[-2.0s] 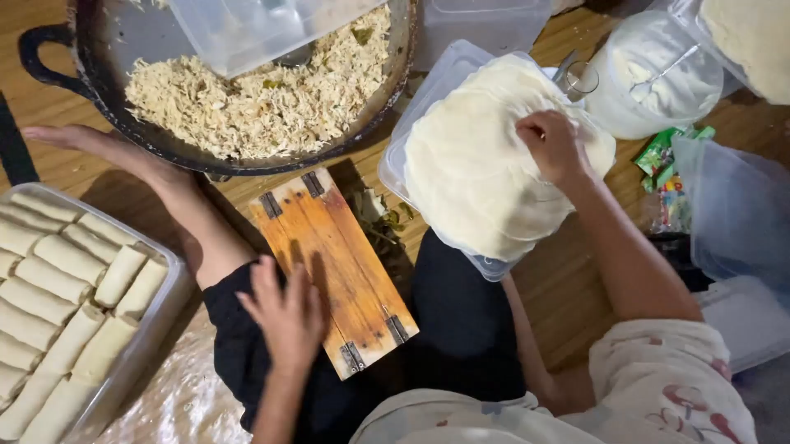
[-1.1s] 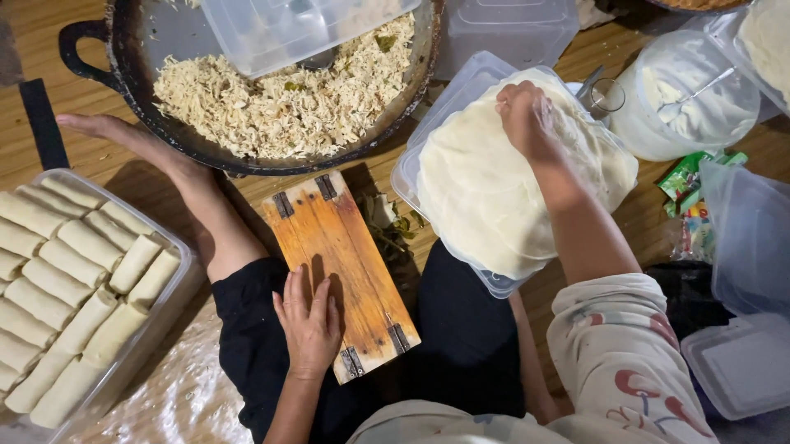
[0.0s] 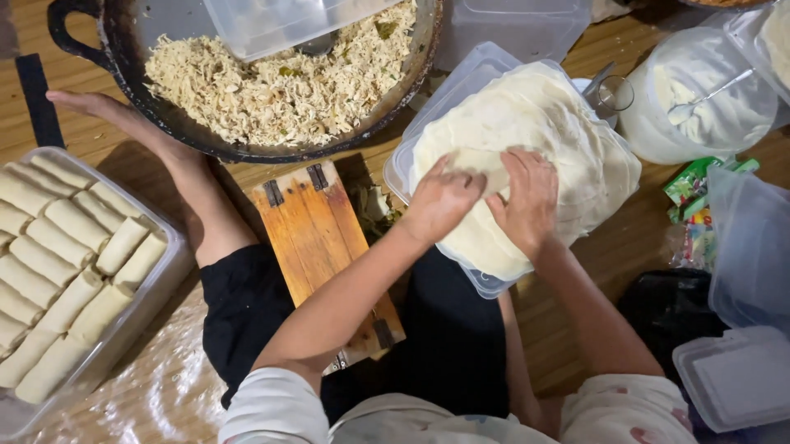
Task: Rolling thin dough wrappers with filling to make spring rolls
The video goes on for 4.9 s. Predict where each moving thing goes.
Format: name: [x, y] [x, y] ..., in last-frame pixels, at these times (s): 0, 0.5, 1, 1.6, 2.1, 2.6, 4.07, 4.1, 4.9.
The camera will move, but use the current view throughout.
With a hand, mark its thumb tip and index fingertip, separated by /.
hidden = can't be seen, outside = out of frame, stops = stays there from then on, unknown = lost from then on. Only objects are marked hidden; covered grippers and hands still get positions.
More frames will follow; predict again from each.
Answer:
thin dough wrapper: [479, 175] [441, 319] [396, 370] [360, 386] [336, 354] [337, 304] [317, 284] stops
left hand: [476, 185]/[483, 176] [431, 298]/[431, 296] [359, 373]/[357, 338] [370, 374]/[370, 374] [313, 370]/[303, 370] [305, 303]/[306, 307] [309, 346]/[277, 303] [307, 346]/[275, 304] [298, 347]/[268, 308]
right hand: [486, 187]/[501, 154] [493, 278]/[485, 274] [398, 316]/[396, 344] [397, 385]/[384, 347] [380, 341]/[375, 339] [382, 280]/[369, 268] [311, 143]/[303, 143] [302, 146]/[295, 133] [290, 146]/[275, 121]

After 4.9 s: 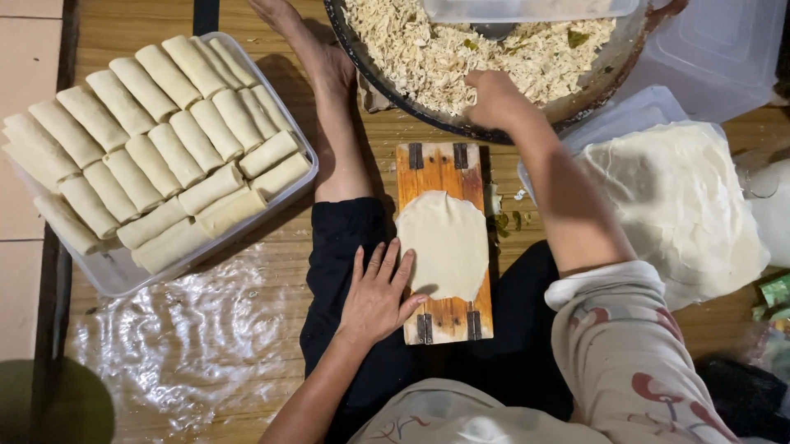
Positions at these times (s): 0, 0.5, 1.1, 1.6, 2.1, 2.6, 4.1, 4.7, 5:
pinch of shredded filling: hidden hidden hidden [488, 76] [488, 73] [503, 73] [450, 268] [457, 265] [458, 262]
left hand: [427, 295]/[408, 250] [426, 294]/[406, 250] [424, 293]/[408, 247] [425, 295]/[408, 248] [423, 293]/[404, 249] [423, 294]/[404, 252] [443, 274]/[437, 266] [454, 280]/[452, 264] [460, 278]/[458, 274]
right hand: [475, 113]/[466, 85] [483, 92]/[481, 87] [470, 105]/[471, 87] [480, 89]/[478, 79] [483, 83]/[480, 82] [497, 84]/[497, 80] [469, 269]/[459, 266] [467, 275]/[467, 272] [475, 277]/[474, 278]

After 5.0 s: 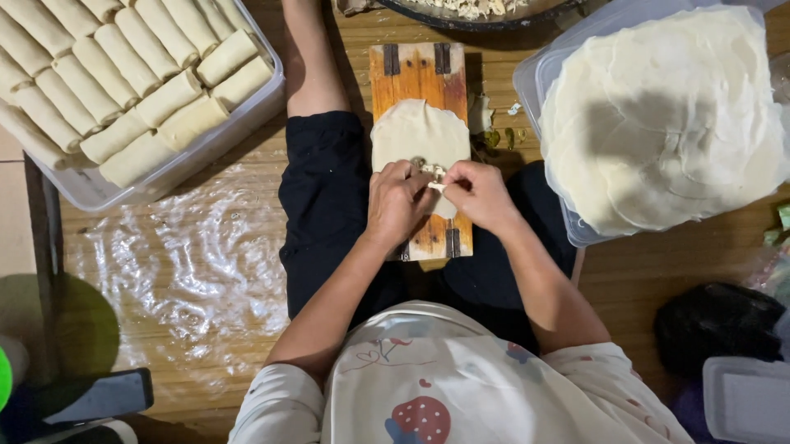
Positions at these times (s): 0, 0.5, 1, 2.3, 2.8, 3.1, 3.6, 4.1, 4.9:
pinch of shredded filling: [432, 174] [434, 173] [430, 184] [425, 189] [430, 181] [431, 183] [432, 187] [425, 189] [428, 181]
left hand: [433, 191]/[432, 187] [423, 181]/[424, 180] [416, 200]/[418, 170] [412, 198]/[415, 176] [414, 180]/[413, 180] [419, 185]/[413, 183] [418, 201]/[424, 175] [425, 220]/[425, 223] [421, 194]/[420, 195]
right hand: [450, 190]/[448, 191] outside [429, 205]/[426, 163] [421, 204]/[420, 176] [444, 196]/[437, 168] [438, 203]/[435, 170] [432, 205]/[431, 177] [450, 202]/[450, 197] [445, 192]/[443, 187]

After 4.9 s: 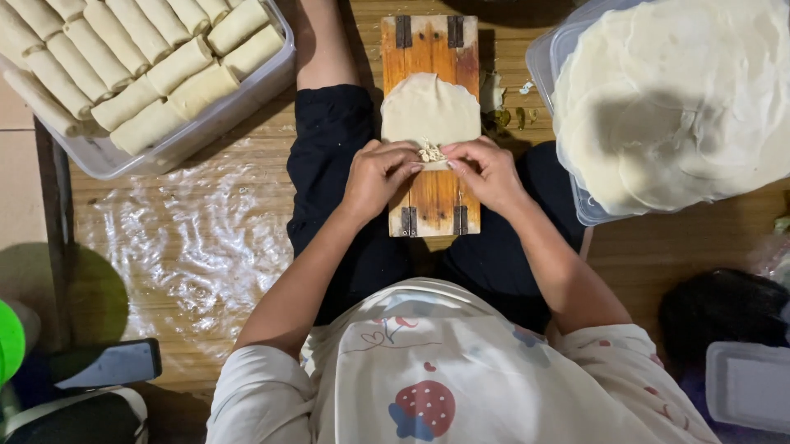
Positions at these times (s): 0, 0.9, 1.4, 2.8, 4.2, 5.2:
thin dough wrapper: [431, 123] [432, 117] [432, 116] [425, 118] [412, 121] [407, 121]
left hand: [424, 166]/[422, 166] [431, 171]/[439, 143] [452, 196]/[451, 149] [452, 187]/[452, 155] [411, 170]/[371, 136] [404, 158]/[400, 153]
right hand: [449, 165]/[447, 160] [450, 156]/[451, 136] [459, 146]/[454, 137] [463, 209]/[469, 178] [441, 173]/[442, 155] [389, 122]/[398, 99]

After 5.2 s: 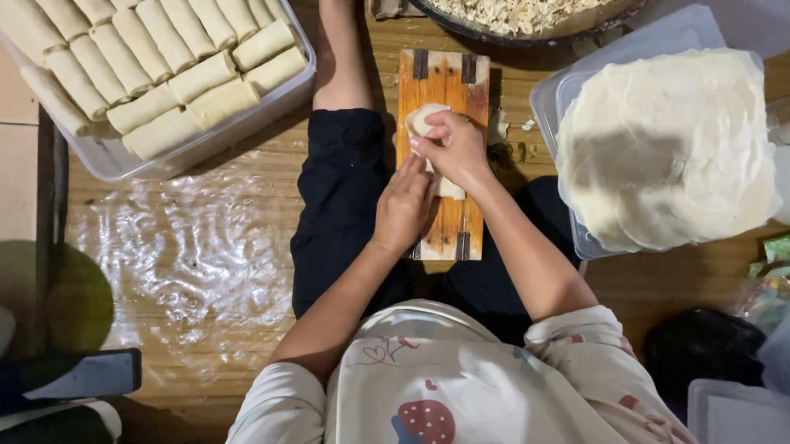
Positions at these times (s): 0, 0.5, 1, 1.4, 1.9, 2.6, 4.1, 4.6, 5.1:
thin dough wrapper: [432, 148] [428, 147] [427, 146] [431, 149] [441, 144] [449, 145] [446, 141] [434, 147] [433, 149]
left hand: [433, 183]/[430, 177] [426, 184]/[431, 174] [438, 185]/[434, 167] [445, 188]/[435, 164] [448, 192]/[437, 159] [441, 189]/[441, 177] [436, 185]/[435, 152] [434, 188]/[433, 174] [433, 187]/[432, 175]
right hand: [417, 148]/[426, 127] [427, 138]/[433, 117] [417, 120]/[426, 117] [421, 108]/[429, 108] [454, 196]/[460, 176] [458, 196]/[463, 178] [462, 174]/[469, 166] [435, 140]/[442, 144] [432, 139]/[433, 127]

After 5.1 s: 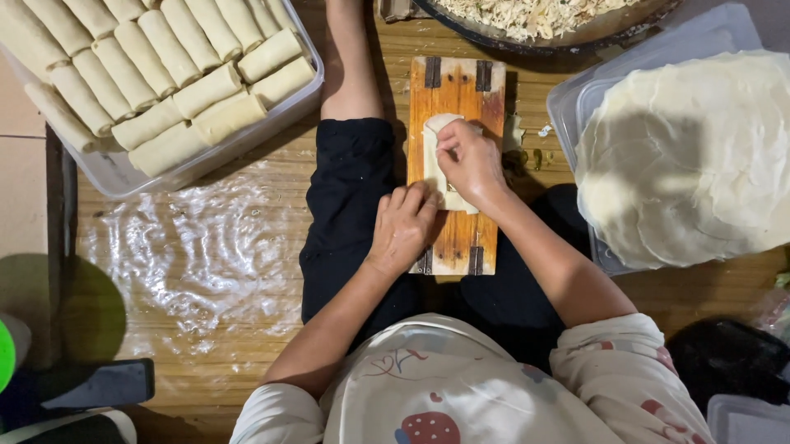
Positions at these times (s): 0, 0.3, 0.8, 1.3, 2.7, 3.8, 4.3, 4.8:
thin dough wrapper: [441, 166] [442, 166] [445, 170] [456, 163] [462, 147] [464, 118] [455, 161] [451, 163]
left hand: [440, 207]/[440, 194] [450, 213]/[440, 191] [453, 216]/[440, 192] [453, 215]/[445, 195] [451, 164]/[462, 144] [455, 135]/[453, 105] [443, 154]/[433, 117] [441, 171]/[451, 140]
right hand: [440, 155]/[441, 142] [444, 154]/[443, 149] [434, 128]/[441, 126] [463, 219]/[469, 197] [476, 160]/[473, 150] [471, 138]/[473, 114] [462, 172]/[478, 138] [448, 182]/[453, 147]

